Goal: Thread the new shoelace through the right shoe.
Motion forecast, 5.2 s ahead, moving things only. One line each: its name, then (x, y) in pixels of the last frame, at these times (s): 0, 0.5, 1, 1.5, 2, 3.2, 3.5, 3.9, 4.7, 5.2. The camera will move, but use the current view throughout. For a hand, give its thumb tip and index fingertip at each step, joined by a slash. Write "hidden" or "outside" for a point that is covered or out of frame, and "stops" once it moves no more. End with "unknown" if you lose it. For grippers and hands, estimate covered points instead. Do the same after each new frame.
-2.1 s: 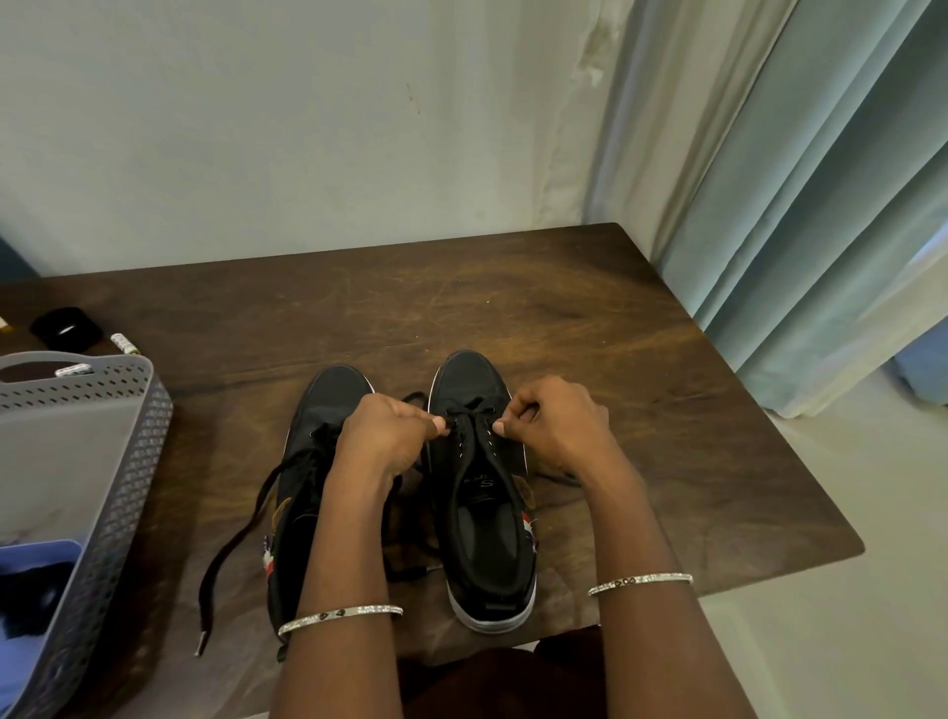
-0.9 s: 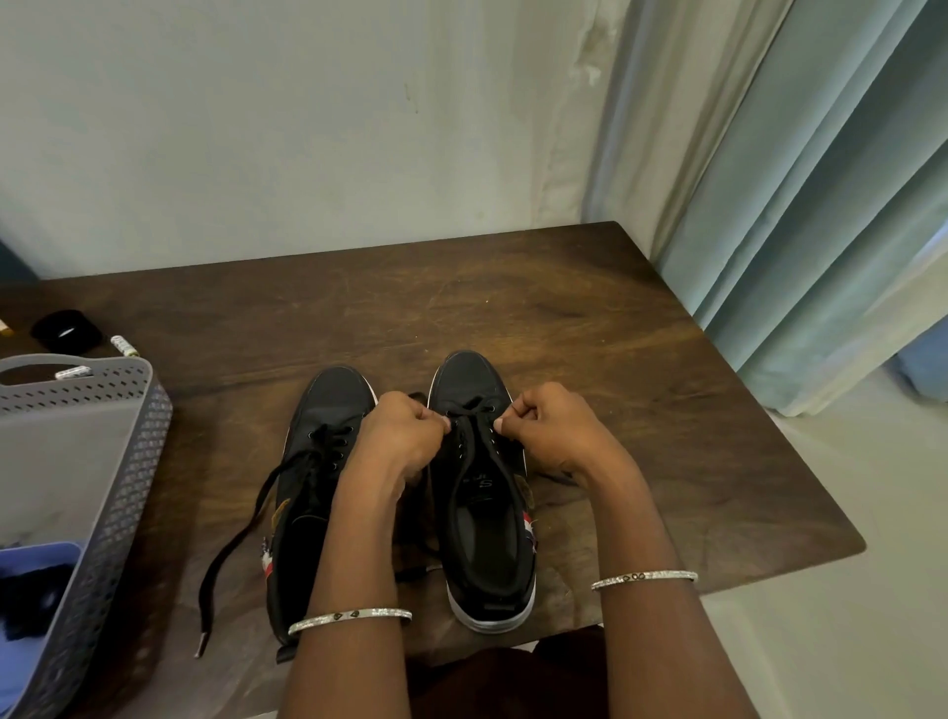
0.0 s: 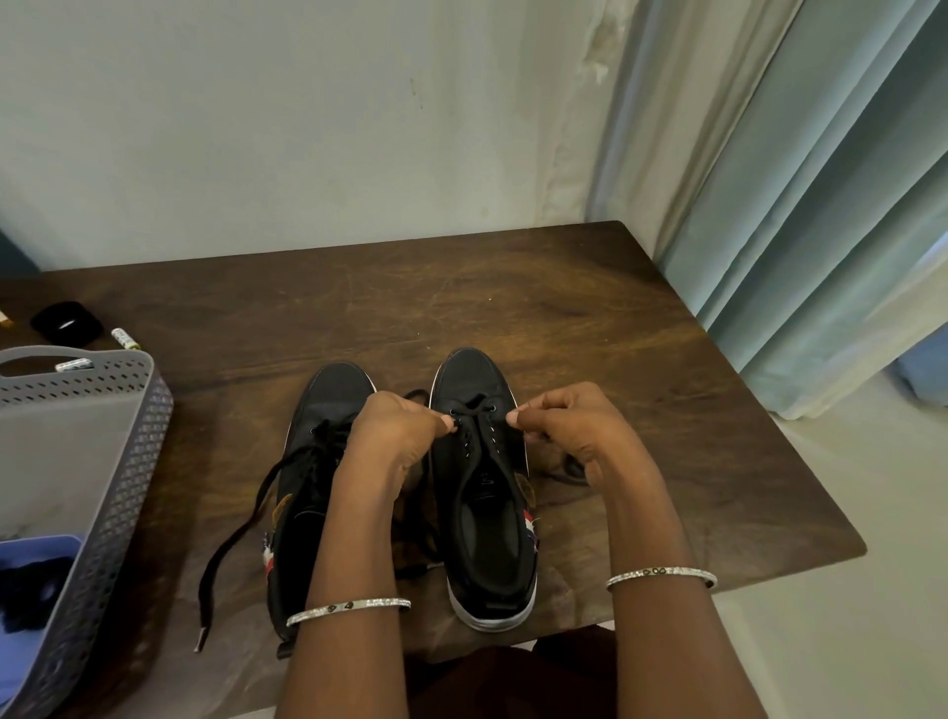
black shoelace: (472, 408) (472, 396) (470, 397) (456, 378) (486, 394) (474, 390) (474, 388) (465, 389) (475, 393) (480, 397)
left hand: (452, 422)/(454, 423) (442, 407)/(445, 411) (412, 358)/(429, 371) (431, 355)/(466, 346) (387, 375)/(406, 386) (346, 363)/(350, 357) (438, 377)/(460, 317) (477, 388)/(484, 343) (458, 390)/(462, 381) (475, 410)/(473, 410)
right hand: (509, 422)/(513, 423) (507, 397)/(512, 404) (525, 385)/(531, 385) (444, 384)/(448, 405) (660, 314)/(655, 347) (560, 353)/(536, 354) (486, 366)/(497, 378) (470, 370)/(476, 380) (486, 450)/(489, 409) (515, 432)/(493, 421)

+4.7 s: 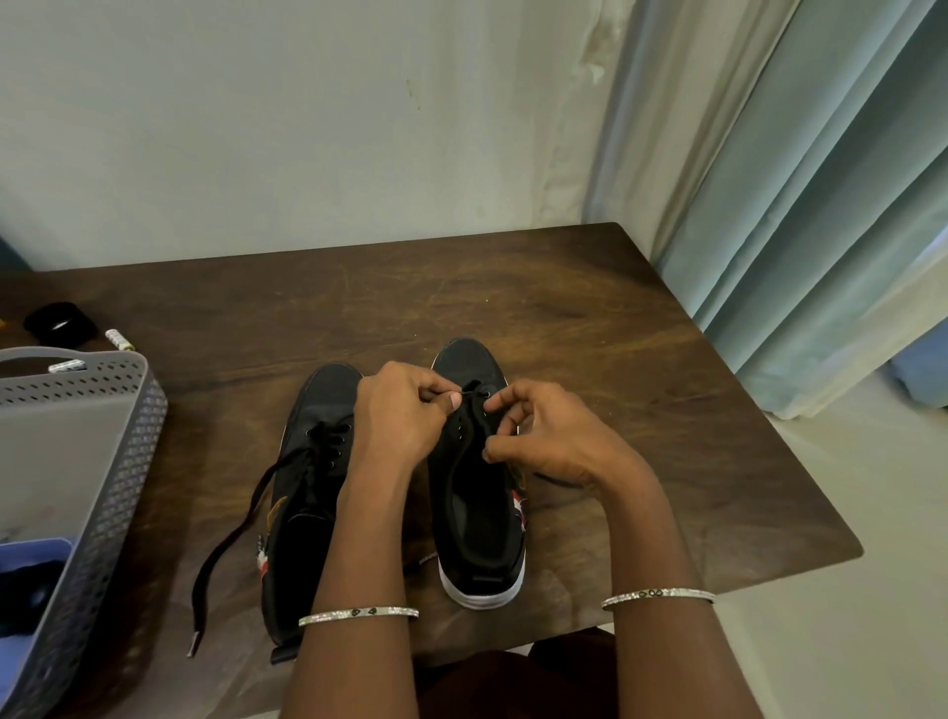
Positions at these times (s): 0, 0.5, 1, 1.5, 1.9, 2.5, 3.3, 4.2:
left hand: (454, 391)/(458, 382) (471, 411)/(470, 411) (473, 413)/(471, 412) (470, 403)/(476, 399) (506, 420)/(422, 367) (512, 436)/(442, 457) (491, 433)/(433, 455) (491, 433)/(433, 459)
right hand: (482, 451)/(486, 410) (511, 433)/(489, 422) (512, 436)/(488, 422) (492, 409)/(492, 413) (524, 381)/(506, 389) (498, 412)/(509, 423) (492, 393)/(493, 406) (514, 339)/(492, 358)

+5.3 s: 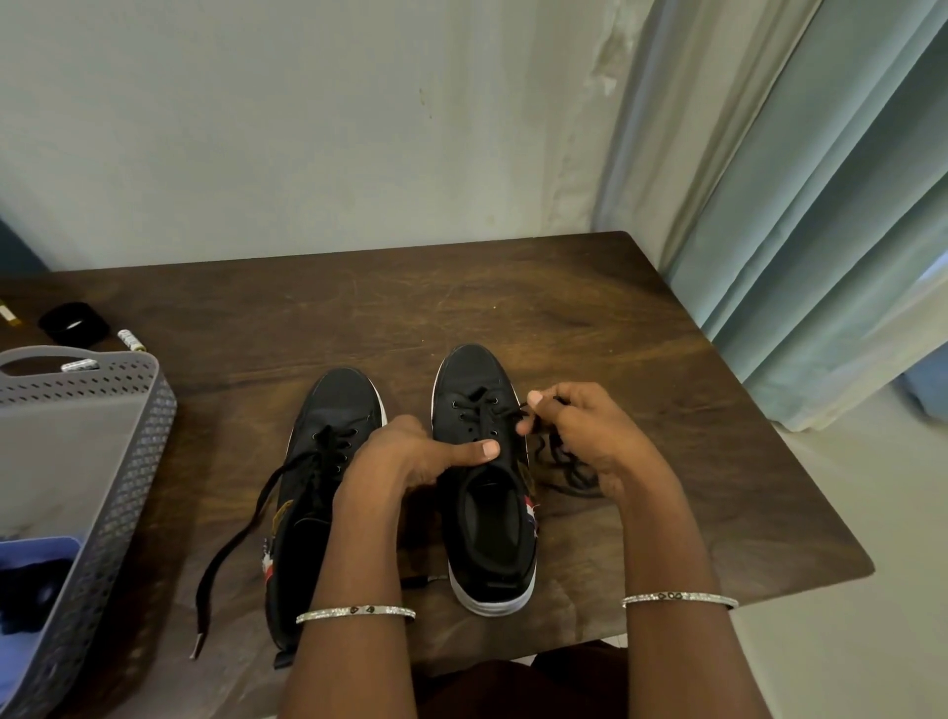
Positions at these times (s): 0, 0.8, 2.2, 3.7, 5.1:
black shoelace: (504, 412) (492, 408) (486, 404) (526, 391) (498, 396)
left hand: (500, 443)/(441, 464) (488, 431)/(461, 448) (489, 418)/(475, 443) (450, 378)/(448, 380) (442, 367)/(438, 315)
right hand: (528, 394)/(521, 416) (515, 424)/(520, 427) (521, 421)/(514, 426) (617, 332)/(621, 324) (588, 360)/(594, 343)

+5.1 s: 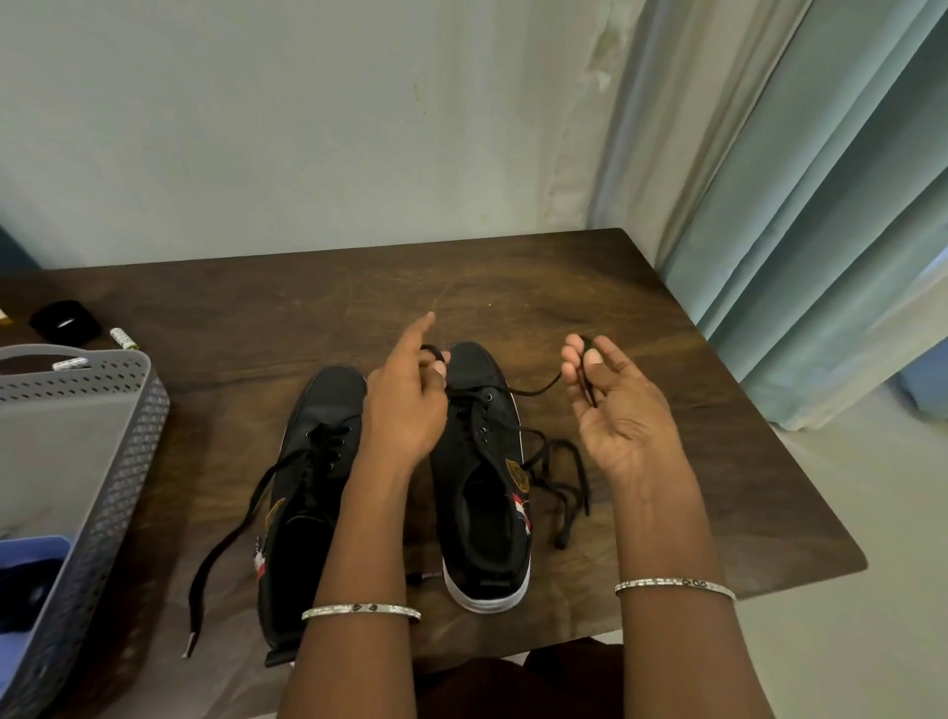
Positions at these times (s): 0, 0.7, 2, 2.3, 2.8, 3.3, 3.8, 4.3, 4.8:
black sneaker with white sole: (480, 476) (481, 477) (467, 462) stops
black shoelace: (492, 393) (478, 402) (460, 390) (457, 392) (458, 388) (458, 391) (446, 389) (453, 384) (431, 391)
left hand: (436, 365)/(431, 312) (489, 486)/(463, 423) (444, 407)/(452, 398) (447, 407)/(454, 399) (440, 390)/(450, 401) (437, 398)/(444, 403) (378, 362)/(405, 368) (441, 405)/(443, 412) (352, 309)/(360, 318)
right hand: (582, 357)/(588, 340) (513, 349)/(507, 371) (474, 408)/(478, 389) (465, 405)/(471, 393) (453, 408)/(471, 399) (453, 416)/(470, 401) stops

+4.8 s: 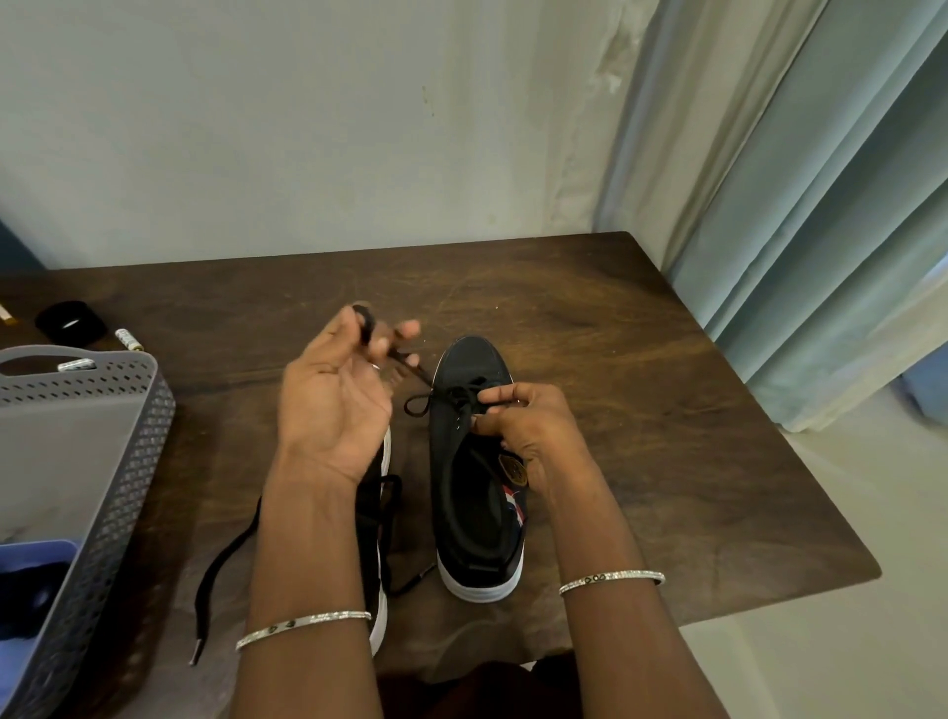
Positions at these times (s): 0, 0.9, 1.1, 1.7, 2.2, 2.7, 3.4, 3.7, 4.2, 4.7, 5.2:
black shoelace: (443, 394) (444, 418) (462, 400) (469, 399) stops
left hand: (363, 311)/(372, 320) (366, 336)/(362, 361) (452, 407)/(447, 402) (409, 373)/(414, 373) (447, 401)/(455, 404) (426, 395)/(438, 408) (458, 412)/(457, 409) (449, 407)/(448, 420) (441, 411)/(450, 436) (442, 412)/(441, 419) (431, 413)/(443, 426)
right hand: (463, 426)/(477, 399) (465, 427)/(478, 401) (466, 424)/(478, 401) (494, 431)/(502, 418) (518, 422)/(504, 428) (522, 415)/(511, 418) (476, 417)/(469, 399) (487, 413)/(470, 400) (498, 419)/(500, 429) (523, 422)/(518, 428) (512, 417)/(511, 428)

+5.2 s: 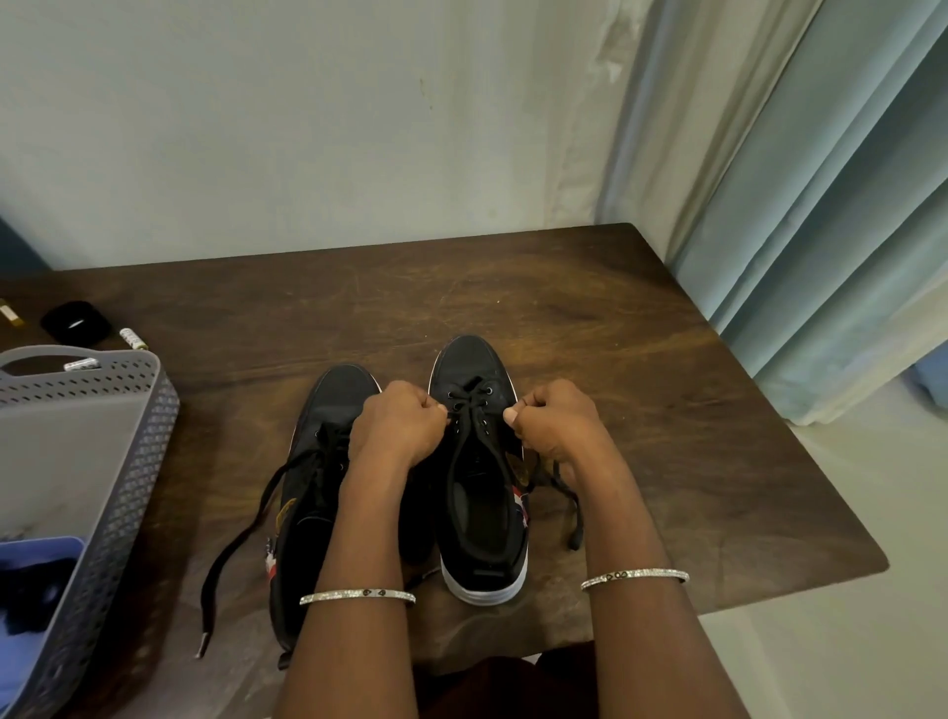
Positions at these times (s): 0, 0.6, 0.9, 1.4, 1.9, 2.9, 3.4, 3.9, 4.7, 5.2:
black shoelace: (471, 396) (471, 397) (471, 398) (481, 393) (484, 384) (461, 382) (464, 390) (458, 390) (456, 388) (440, 391)
left hand: (432, 408)/(444, 421) (415, 362)/(431, 363) (411, 358)/(414, 365) (485, 360)/(488, 364) (472, 359)/(481, 328) (381, 343)/(394, 334) (476, 453)/(452, 428) (439, 436)/(446, 416) (426, 399)/(439, 414) (406, 354)/(421, 361)
right hand: (513, 412)/(512, 423) (530, 385)/(528, 381) (564, 358)/(565, 353) (513, 358)/(514, 353) (538, 348)/(536, 339) (602, 355)/(604, 340) (513, 365)/(508, 363) (471, 406)/(472, 399) (453, 418)/(461, 419) (450, 445)/(454, 417)

